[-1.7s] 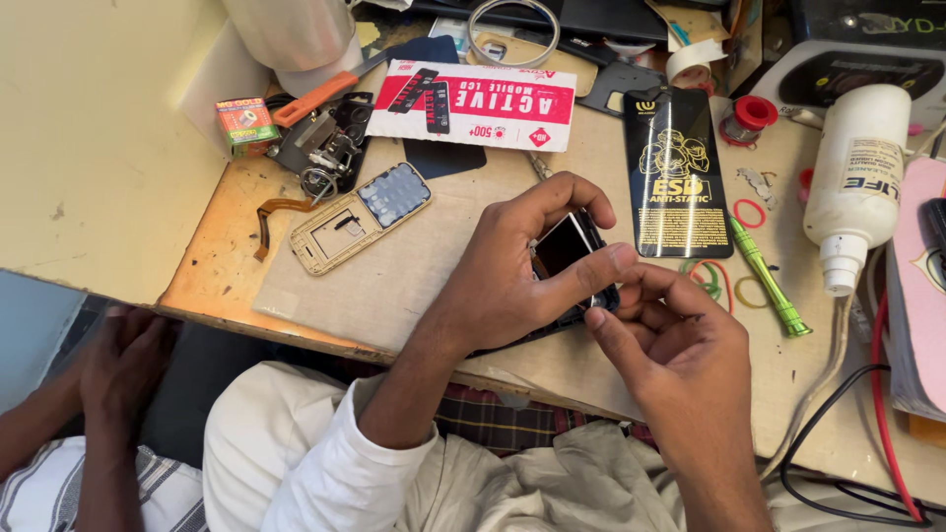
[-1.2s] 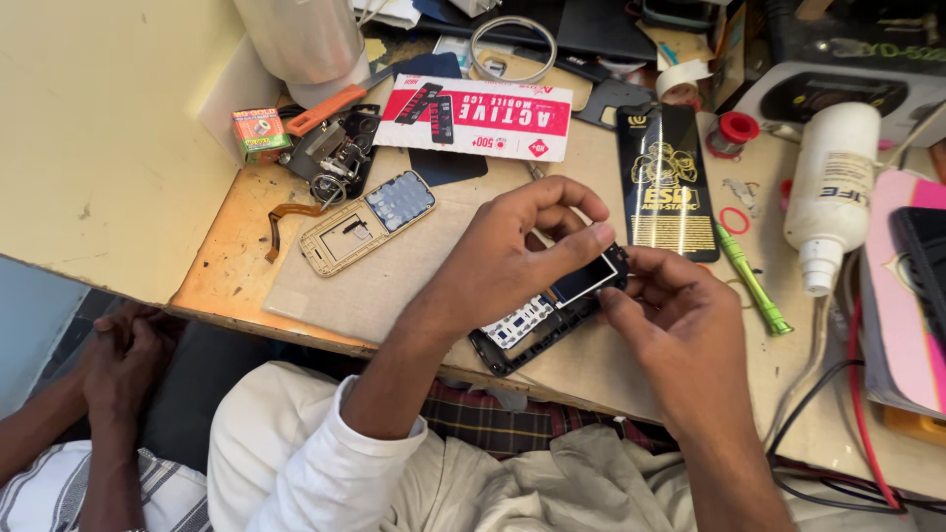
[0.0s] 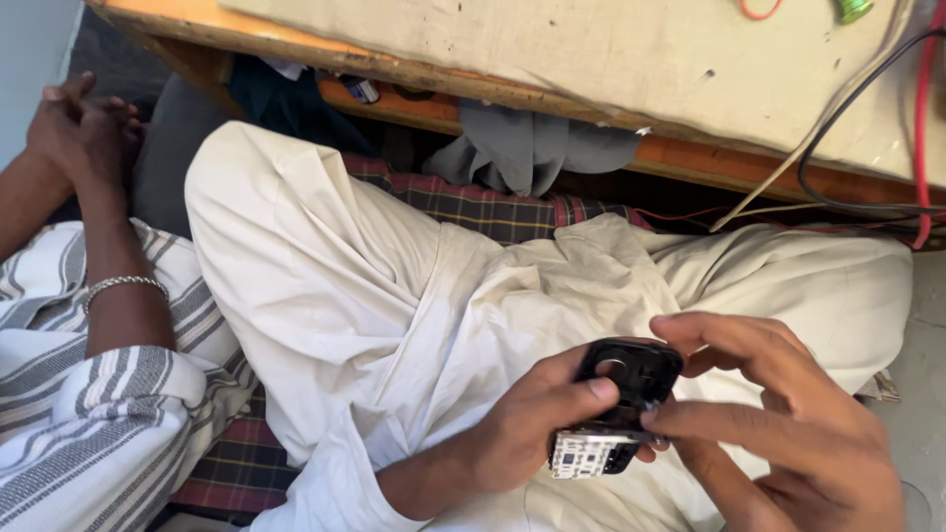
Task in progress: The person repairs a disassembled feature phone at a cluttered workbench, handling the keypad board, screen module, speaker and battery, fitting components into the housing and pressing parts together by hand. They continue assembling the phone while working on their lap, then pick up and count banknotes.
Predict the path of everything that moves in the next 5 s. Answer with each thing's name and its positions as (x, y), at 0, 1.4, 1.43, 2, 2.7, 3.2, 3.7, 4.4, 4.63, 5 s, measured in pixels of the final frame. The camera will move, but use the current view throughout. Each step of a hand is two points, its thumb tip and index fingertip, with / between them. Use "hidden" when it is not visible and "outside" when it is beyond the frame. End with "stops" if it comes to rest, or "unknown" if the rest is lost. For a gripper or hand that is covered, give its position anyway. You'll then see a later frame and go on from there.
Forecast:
black disassembled feature phone: (613, 409) (605, 446) (605, 445) (621, 443) (581, 397) (556, 337) (558, 341) (563, 369) (566, 374) (594, 417)
left hand: (603, 380)/(657, 357) (589, 444)/(637, 391) (589, 445)/(636, 390) (611, 446)/(638, 412) (585, 376)/(603, 354) (544, 329)/(556, 289) (549, 332)/(554, 276) (544, 354)/(577, 317) (550, 348)/(587, 322) (556, 424)/(605, 354)
right hand: (671, 428)/(656, 401) (650, 482)/(651, 449) (646, 481)/(647, 448) (652, 448)/(663, 440) (625, 459)/(661, 408) (558, 408)/(607, 346) (575, 411)/(597, 350) (600, 395)/(619, 363) (606, 390)/(616, 366) (627, 424)/(635, 404)

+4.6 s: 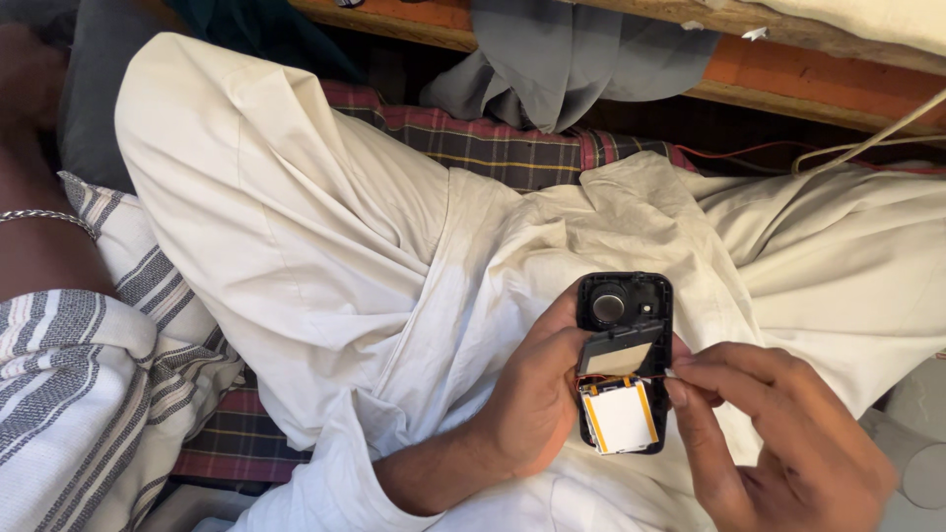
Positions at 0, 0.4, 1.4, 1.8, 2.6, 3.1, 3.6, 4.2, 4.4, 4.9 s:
black disassembled feature phone: (622, 364) (664, 420) (674, 444) (708, 453) (718, 480) (703, 495) (696, 495) (690, 492) (687, 491) (681, 485)
left hand: (602, 333)/(647, 299) (624, 437)/(683, 346) (648, 442)/(716, 393) (692, 479)/(724, 379) (754, 525)/(721, 379) outside/(707, 394) outside/(700, 403) (732, 527)/(693, 399) (737, 519)/(683, 392) (757, 471)/(699, 387)
right hand: (674, 383)/(692, 357) (695, 420)/(716, 404) (764, 416)/(780, 412) (777, 418)/(809, 414) (770, 437)/(802, 434) (758, 439)/(770, 425) (744, 435)/(751, 420) (732, 431)/(750, 409) (722, 442)/(740, 407) (714, 419)/(735, 399)

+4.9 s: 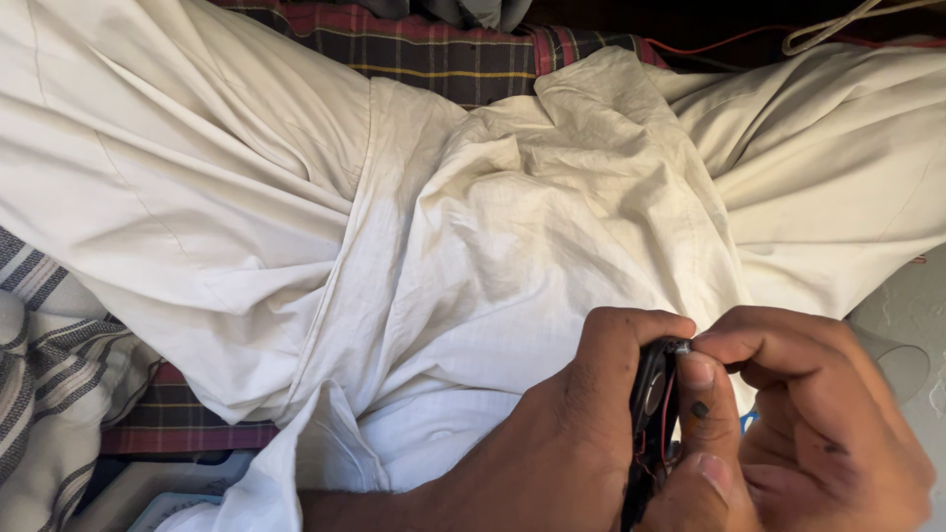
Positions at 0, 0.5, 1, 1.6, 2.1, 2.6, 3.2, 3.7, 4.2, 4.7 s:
black disassembled feature phone: (652, 429) (641, 425) (636, 420) (623, 402) (623, 398) (631, 398) (636, 408) (637, 399) (634, 395) (634, 388)
left hand: (742, 411)/(672, 315) (684, 444)/(647, 341) (679, 447)/(641, 330) (642, 428)/(629, 349) (642, 422)/(625, 341) (637, 422)/(646, 341) (650, 432)/(659, 342) (637, 423)/(649, 339) (647, 410)/(657, 335) (648, 406)/(656, 327)
right hand: (690, 351)/(713, 326) (671, 354)/(698, 322) (665, 355)/(687, 338) (657, 367)/(673, 348) (658, 368)/(687, 349) (678, 372)/(705, 348) (684, 358)/(711, 350) (686, 356)/(719, 350) (690, 355)/(726, 352) (687, 355)/(712, 347)

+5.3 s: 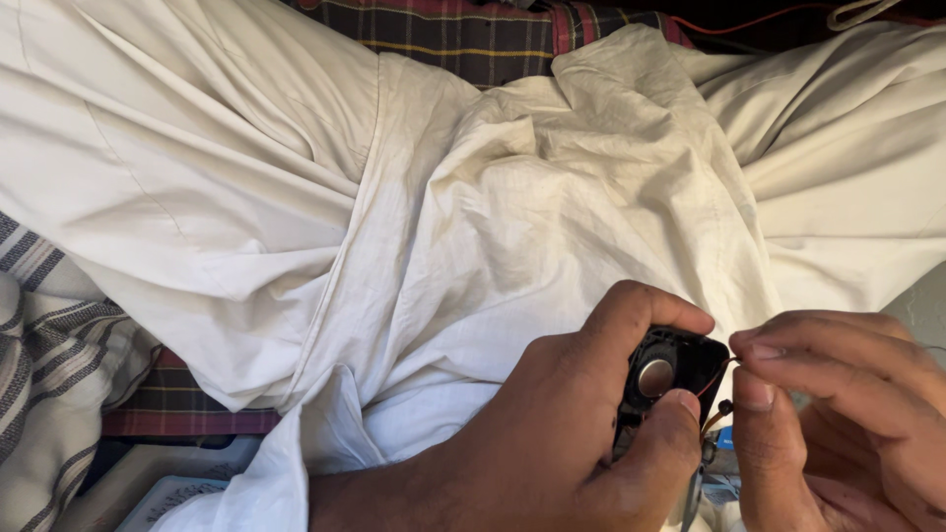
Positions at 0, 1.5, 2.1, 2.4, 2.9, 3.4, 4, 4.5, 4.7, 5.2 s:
black disassembled feature phone: (670, 387) (655, 395) (707, 415) (708, 421) (648, 398) (641, 396) (615, 431) (607, 435) (619, 446) (608, 448)
left hand: (680, 412)/(690, 325) (679, 411)/(671, 343) (678, 426)/(672, 380) (651, 412)/(639, 380) (654, 414)/(640, 359) (651, 406)/(640, 341) (655, 406)/(653, 368) (648, 420)/(642, 380) (639, 425)/(628, 392) (624, 413)/(634, 385)
right hand: (737, 348)/(751, 346) (693, 360)/(712, 333) (700, 401)/(715, 384) (726, 396)/(719, 396) (705, 371)/(714, 346) (681, 360)/(692, 332) (664, 393)/(676, 359) (654, 386)/(674, 376) (653, 385)/(675, 380) (654, 403)/(663, 376)

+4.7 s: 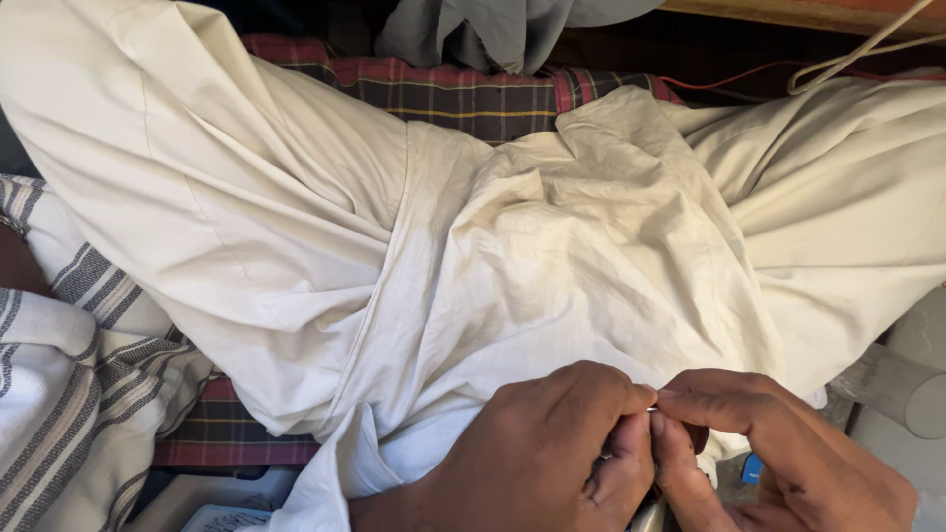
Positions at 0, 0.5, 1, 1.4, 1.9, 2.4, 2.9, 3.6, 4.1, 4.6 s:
black disassembled feature phone: (628, 458) (618, 461) (619, 463) (615, 467) (602, 479) (605, 459) (623, 475) (620, 414) (627, 444) (625, 433)
left hand: (643, 437)/(632, 407) (629, 424)/(638, 401) (634, 436)/(638, 403) (618, 439)/(622, 421) (605, 440)/(614, 421) (605, 428)/(606, 408) (640, 460)/(636, 429) (624, 433)/(632, 406) (639, 457)/(650, 418) (631, 447)/(632, 421)
right hand: (658, 403)/(677, 398) (660, 422)/(667, 395) (650, 444)/(656, 386) (637, 462)/(669, 393) (624, 455)/(636, 407) (629, 429)/(635, 389) (657, 435)/(679, 408) (674, 398)/(672, 386) (650, 422)/(670, 407) (659, 408)/(679, 401)

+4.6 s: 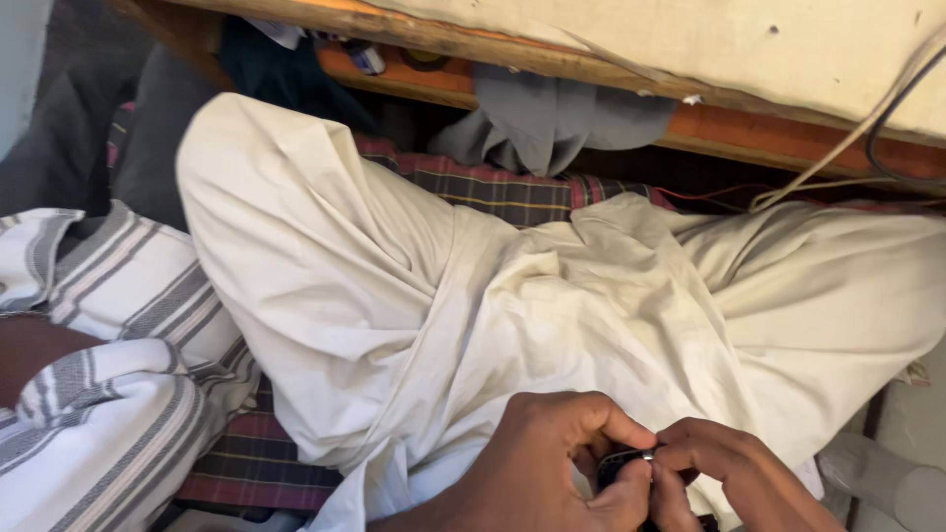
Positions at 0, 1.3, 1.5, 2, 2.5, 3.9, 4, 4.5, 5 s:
black disassembled feature phone: (625, 479) (582, 182) (577, 19) outside outside outside stops
left hand: (631, 480)/(632, 463) (558, 56)/(560, 44) outside outside outside outside outside outside outside

